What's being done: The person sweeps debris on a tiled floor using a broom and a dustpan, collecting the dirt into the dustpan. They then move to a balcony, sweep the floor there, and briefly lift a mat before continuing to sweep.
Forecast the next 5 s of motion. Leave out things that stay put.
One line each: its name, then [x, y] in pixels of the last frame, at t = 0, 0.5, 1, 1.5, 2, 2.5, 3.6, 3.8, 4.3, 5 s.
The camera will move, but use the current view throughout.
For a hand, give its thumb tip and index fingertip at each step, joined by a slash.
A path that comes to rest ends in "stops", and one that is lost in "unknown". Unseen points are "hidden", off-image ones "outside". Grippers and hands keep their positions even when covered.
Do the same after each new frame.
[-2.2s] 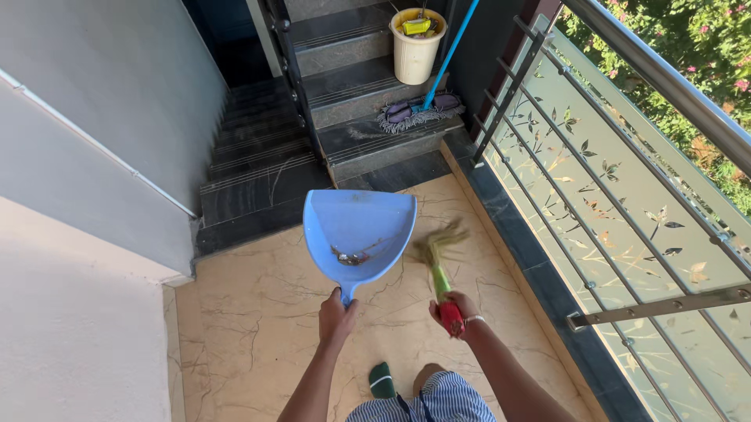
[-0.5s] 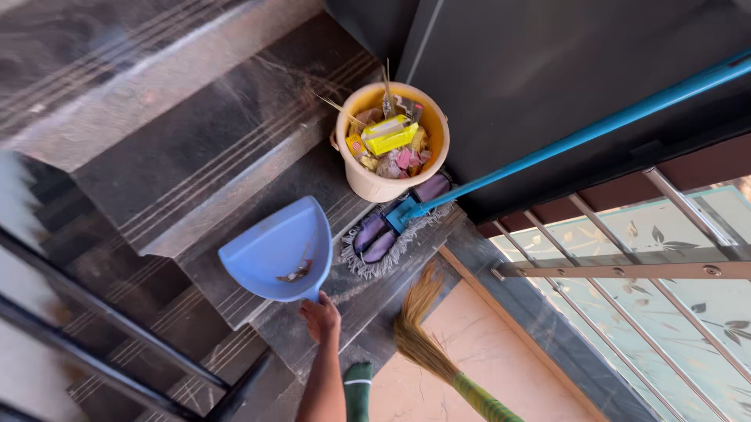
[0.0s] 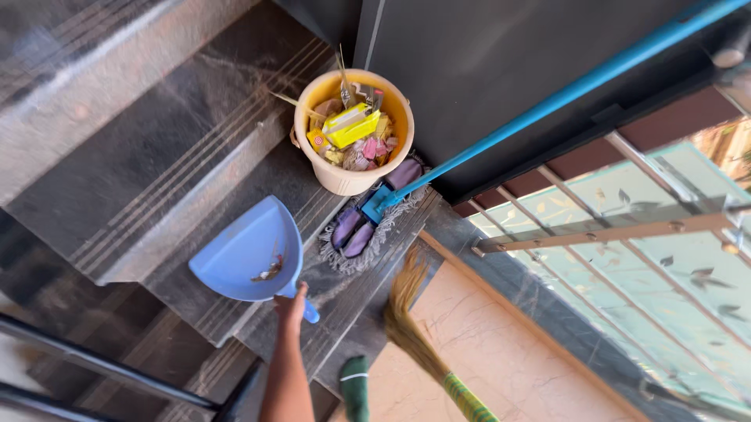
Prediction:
blue plastic dustpan: [251, 254] [314, 262] hidden hidden hidden hidden hidden hidden hidden hidden
left hand: [307, 276]/[276, 284] [453, 418]/[436, 393] outside outside outside outside outside outside outside outside

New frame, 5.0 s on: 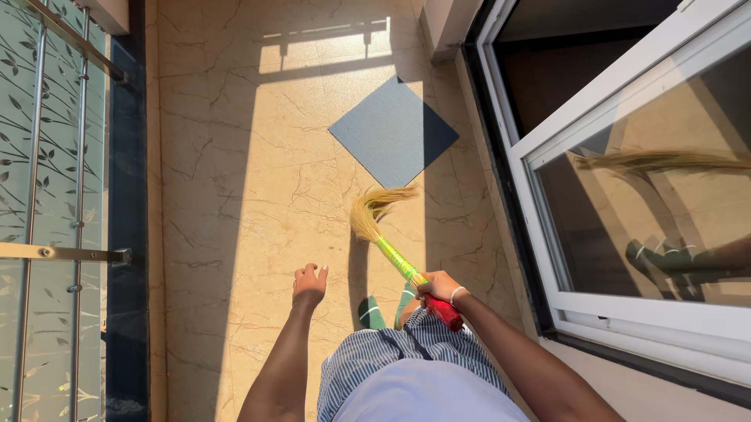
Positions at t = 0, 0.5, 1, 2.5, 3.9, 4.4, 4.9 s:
grass broom with green and red handle: [381, 243] [441, 138] [366, 111] [338, 96] [359, 178] hidden hidden
blue-grey floor mat: [393, 132] [393, 132] [393, 132] [393, 132] [393, 132] [394, 134] [384, 101]
left hand: [326, 267]/[315, 264] [326, 212]/[316, 214] [332, 140]/[324, 143] [291, 118]/[285, 121] [335, 131]/[328, 125] [339, 130]/[334, 133] [365, 85]/[363, 89]
right hand: [420, 290]/[416, 287] [439, 193]/[440, 188] [396, 160]/[395, 151] [345, 148]/[356, 137] [347, 205]/[361, 207] unknown

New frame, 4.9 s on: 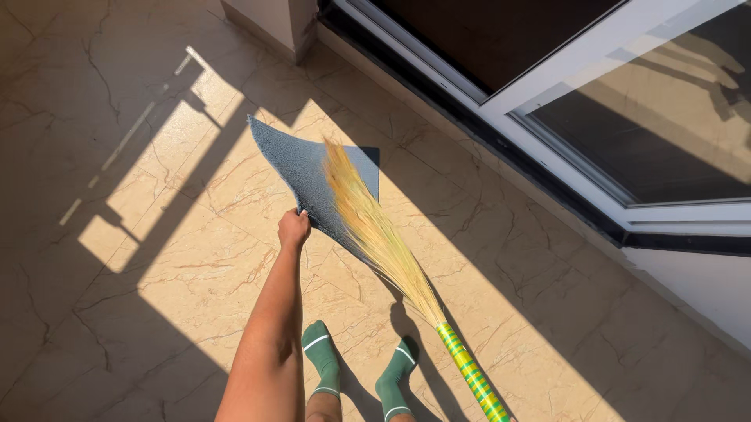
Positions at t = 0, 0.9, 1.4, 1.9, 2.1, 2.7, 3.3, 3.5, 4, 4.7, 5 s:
grass broom with green and red handle: hidden [533, 351] [520, 336] [509, 367] [475, 359] [567, 315] [526, 273] [533, 227] [536, 158] [490, 102] [499, 106]
blue-grey floor mat: [319, 185] [378, 154] [368, 171] [358, 164] [345, 164] [373, 82] [445, 52] outside outside outside outside
left hand: [303, 211]/[301, 213] [336, 54]/[348, 58] [392, 69]/[406, 59] [366, 44]/[392, 30] [360, 13]/outside outside outside outside outside outside [525, 14]/[511, 10]

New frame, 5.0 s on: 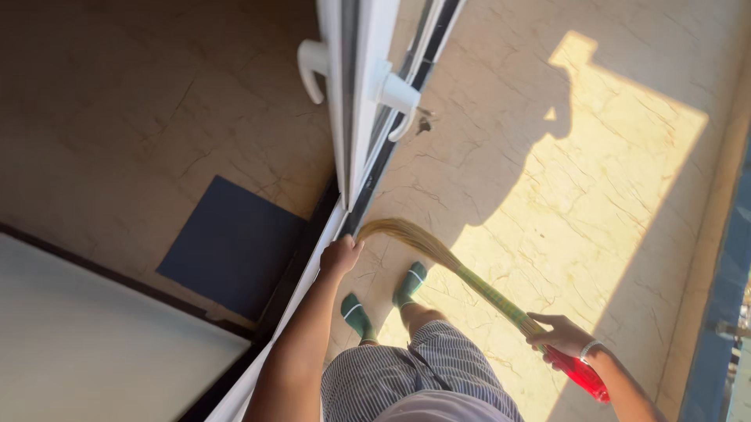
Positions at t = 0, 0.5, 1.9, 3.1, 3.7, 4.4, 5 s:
grass broom with green and red handle: [462, 272] [543, 202] [626, 230] [580, 383] outside outside [497, 372]
white-framed sliding glass door: [381, 82] outside [480, 154] [158, 243] stops
left hand: [362, 244]/[350, 250] [373, 174]/[368, 160] [433, 194]/[421, 184] [509, 246]/[512, 244] [499, 262]/[502, 260] [493, 301]/[495, 301] [524, 263]/[526, 266]
right hand: [531, 341]/[527, 314] [539, 287]/[552, 269] [575, 280]/[587, 280] [490, 322]/[497, 357] [401, 370]/[387, 385] [418, 358]/[407, 382] [462, 300]/[453, 315]

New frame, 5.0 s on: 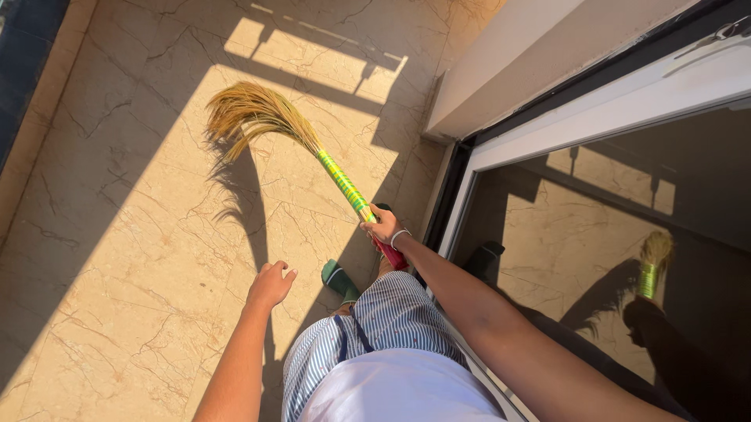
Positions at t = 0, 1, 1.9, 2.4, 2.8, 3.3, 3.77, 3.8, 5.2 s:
grass broom with green and red handle: [323, 156] [417, 171] [407, 128] [412, 43] [364, 39] outside outside outside outside
left hand: [295, 272]/[285, 267] [295, 283]/[286, 277] [324, 194]/[314, 191] [327, 155]/[318, 155] [300, 73]/[302, 76] [296, 18]/[302, 21] outside outside outside
right hand: [365, 227]/[366, 209] [405, 238]/[410, 239] [402, 179]/[407, 187] [419, 138]/[421, 140] [383, 94]/[389, 98] [427, 35]/[433, 46] outside outside outside

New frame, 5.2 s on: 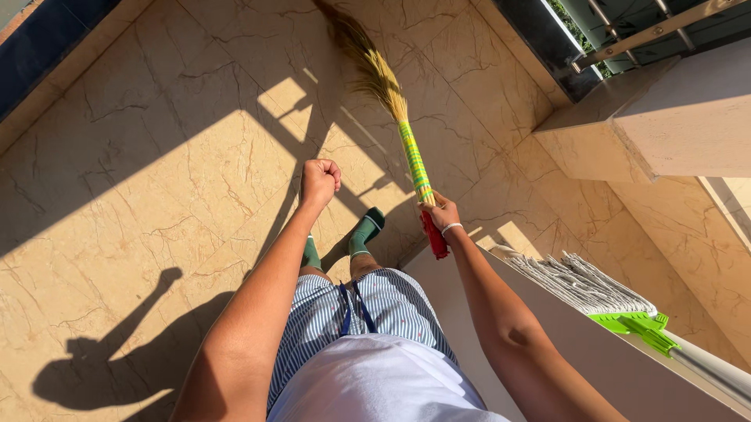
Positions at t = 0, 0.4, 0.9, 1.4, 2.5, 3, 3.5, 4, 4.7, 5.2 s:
grass broom with green and red handle: [405, 127] [481, 179] [370, 133] [336, 228] [344, 172] [354, 168] [503, 134] [388, 65] [346, 8] [402, 9]
left hand: [330, 181]/[338, 181] [319, 184]/[326, 185] [288, 201]/[295, 203] [257, 244]/[261, 246] [238, 263]/[243, 265] [275, 233]/[283, 234] [362, 188]/[366, 183] [338, 175]/[342, 172] [343, 122]/[345, 121] [369, 122]/[371, 118]
right hand: [421, 207]/[424, 198] [438, 223]/[441, 229] [378, 230]/[382, 229] [325, 278]/[327, 280] [340, 266]/[343, 267] [369, 234]/[372, 236] [469, 195]/[471, 198] [431, 156]/[436, 158] [417, 85]/[422, 83] [439, 65]/[444, 67]

